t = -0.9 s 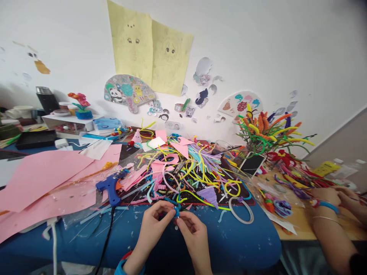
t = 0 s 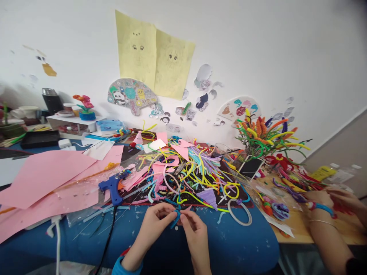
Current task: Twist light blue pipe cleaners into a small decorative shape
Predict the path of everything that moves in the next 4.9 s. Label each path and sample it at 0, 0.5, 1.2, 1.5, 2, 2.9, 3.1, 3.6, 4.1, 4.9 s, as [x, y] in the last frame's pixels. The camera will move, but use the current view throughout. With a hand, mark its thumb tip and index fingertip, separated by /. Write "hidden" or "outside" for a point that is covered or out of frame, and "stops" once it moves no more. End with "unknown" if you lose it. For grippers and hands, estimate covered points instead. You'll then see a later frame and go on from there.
small light blue pipe cleaner shape: [178, 215] [177, 211] [179, 214] [178, 215] [177, 212] [173, 213] [172, 214] [172, 223] [177, 228] [175, 223]
left hand: [177, 213]/[175, 212] [175, 210]/[174, 210] [176, 213]/[176, 215] [175, 211]/[175, 210] [172, 206]/[174, 207] [169, 214]/[171, 212] [171, 216]/[173, 219] [173, 221]/[171, 227] [177, 226]/[174, 235] [174, 222]/[173, 231]
right hand: [181, 216]/[180, 212] [177, 218]/[179, 214] [183, 223]/[178, 217] [183, 222]/[182, 217] [180, 221]/[179, 219] [178, 222]/[175, 216] [176, 225]/[173, 218] [181, 225]/[175, 225] [183, 226]/[179, 224] [180, 227]/[174, 221]

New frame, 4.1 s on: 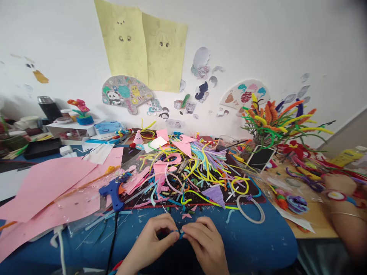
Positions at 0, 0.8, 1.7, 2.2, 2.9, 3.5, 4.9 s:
small light blue pipe cleaner shape: [180, 235] [178, 229] [174, 229] [173, 229] [173, 231] [173, 237] [176, 224]
left hand: [180, 232]/[178, 241] [176, 228]/[176, 238] [174, 228]/[175, 239] [173, 224]/[176, 237] [173, 226]/[173, 236] [173, 235]/[173, 248] [172, 221]/[178, 222]
right hand: [187, 232]/[181, 231] [183, 234]/[177, 227] [178, 234]/[173, 233] [178, 232]/[174, 230] [178, 238]/[172, 236] [176, 238]/[174, 237] [182, 227]/[181, 228]

